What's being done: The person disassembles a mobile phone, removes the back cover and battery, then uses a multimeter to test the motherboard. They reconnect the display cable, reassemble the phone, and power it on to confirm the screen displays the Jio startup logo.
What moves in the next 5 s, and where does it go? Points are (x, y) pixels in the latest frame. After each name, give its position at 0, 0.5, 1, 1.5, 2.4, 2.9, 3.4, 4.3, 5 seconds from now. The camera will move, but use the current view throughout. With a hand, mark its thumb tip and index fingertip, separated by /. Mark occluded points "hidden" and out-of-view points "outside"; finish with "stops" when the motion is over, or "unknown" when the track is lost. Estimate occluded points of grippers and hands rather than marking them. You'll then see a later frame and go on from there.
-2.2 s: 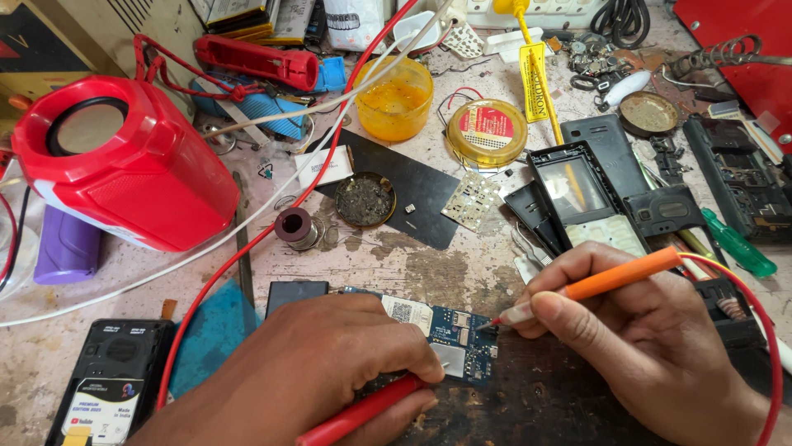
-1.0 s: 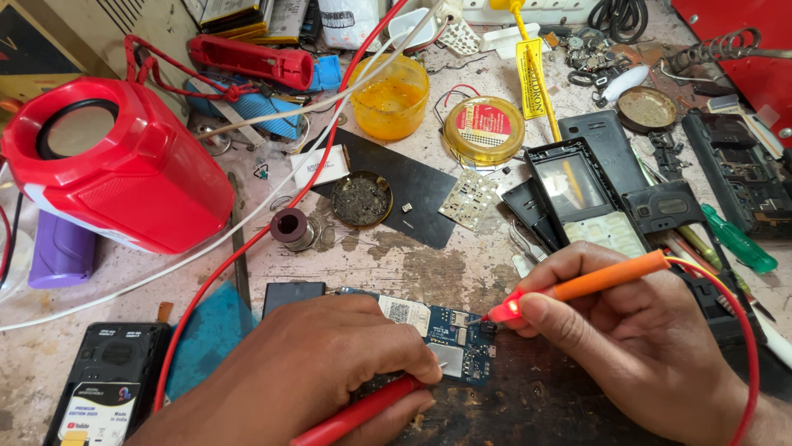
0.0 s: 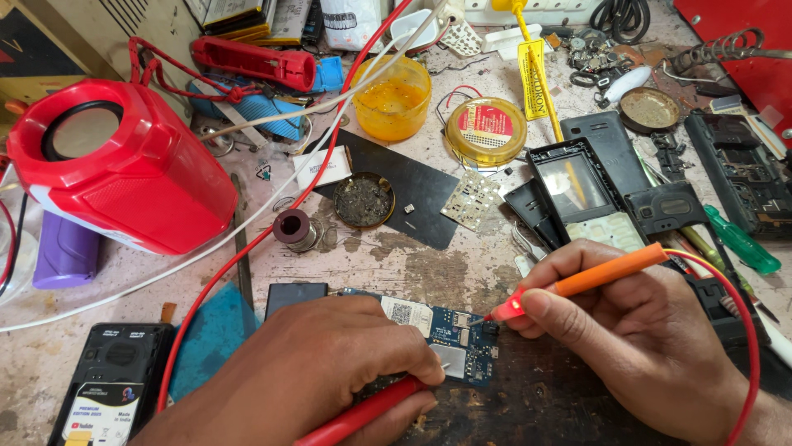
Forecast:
orange test probe with LED tip: (582, 281) (582, 283) (587, 286) (586, 286) (599, 371) (595, 371) (605, 353) (589, 335) (584, 333)
right hand: (540, 305)/(531, 291) (537, 309)/(530, 292) (542, 310)/(531, 295) (541, 309)/(530, 294) (521, 355)/(558, 342) (517, 352)/(550, 344) (538, 350)/(551, 315) (533, 338)/(533, 310) (533, 333)/(529, 310)

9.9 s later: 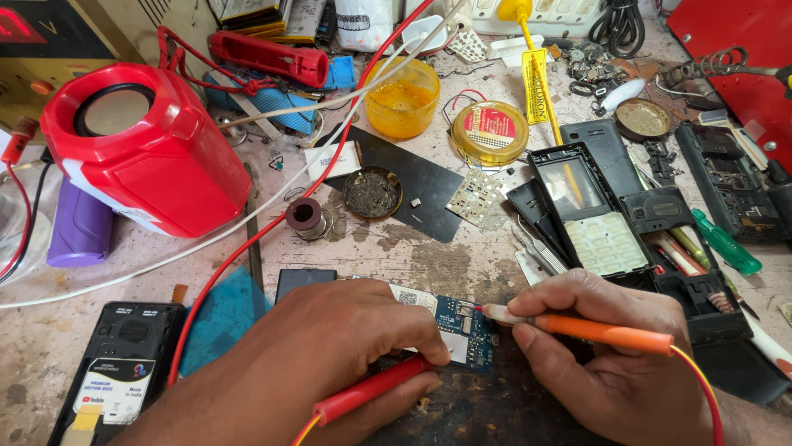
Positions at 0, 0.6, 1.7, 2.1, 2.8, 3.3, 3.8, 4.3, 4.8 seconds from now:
orange test probe with LED tip: (574, 327) (575, 328) (658, 305) (585, 388) (667, 144) (691, 188) stops
red test probe: (372, 387) (373, 385) (376, 370) (460, 410) (626, 271) (728, 186) stops
blue phone motherboard: (426, 312) (426, 311) (433, 333) (433, 333) (420, 330) (430, 338) (424, 333) (434, 334) (426, 371)
left hand: (423, 402)/(433, 373) (425, 402)/(432, 373) (457, 367)/(446, 311) (448, 332)/(439, 295) (428, 376)/(414, 291) (436, 382)/(436, 306) (449, 383)/(436, 291) (455, 379)/(445, 294) (464, 432)/(488, 306)
right hand: (525, 333)/(523, 308) (524, 335)/(524, 309) (595, 294)/(582, 258) (520, 402)/(525, 343) (676, 164)/(648, 130) (529, 284)/(515, 224) (530, 214)/(526, 185) (504, 227)/(520, 215) (491, 238)/(499, 220)

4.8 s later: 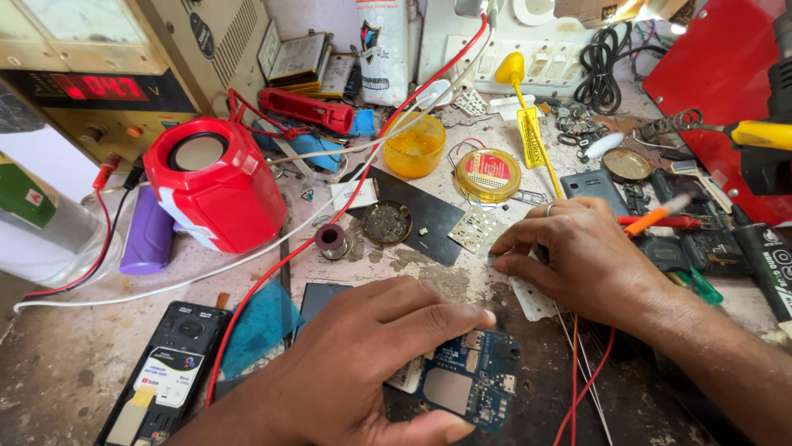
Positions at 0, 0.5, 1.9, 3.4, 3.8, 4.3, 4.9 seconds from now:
blue phone motherboard: (427, 365) (433, 363) (461, 385) (430, 317) (428, 319) (426, 330) (439, 336)
left hand: (461, 434)/(483, 320) (454, 428)/(481, 314) (461, 439)/(484, 332) (455, 352)/(432, 280) (453, 363)/(437, 283) (462, 380)/(447, 237) (449, 339)/(458, 316)
right hand: (491, 268)/(499, 252) (493, 266)/(499, 254) (483, 269)/(471, 258) (480, 280)/(471, 263) (482, 280)/(471, 268) (463, 323)/(461, 317) (482, 291)/(480, 274)

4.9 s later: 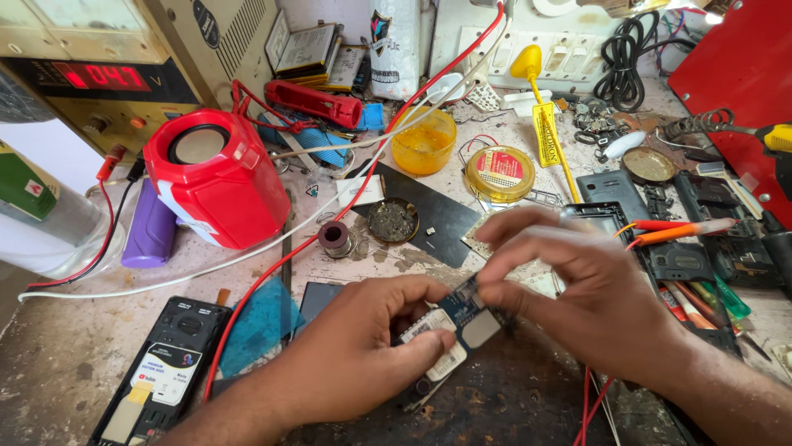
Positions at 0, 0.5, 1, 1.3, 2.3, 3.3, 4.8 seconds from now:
blue phone motherboard: (443, 341) (469, 330) (479, 340) (476, 340) (475, 344) stops
left hand: (454, 343)/(464, 319) (470, 335)/(452, 251) (467, 335)/(451, 256) (464, 336)/(451, 257) (462, 338)/(454, 259) (460, 341)/(452, 260) (455, 342)/(453, 262)
right hand: (489, 294)/(488, 277) (481, 285)/(476, 262) (474, 299)/(467, 279) (471, 310)/(461, 291) (477, 312)/(463, 295) (466, 315)/(455, 301) (461, 314)/(457, 294)

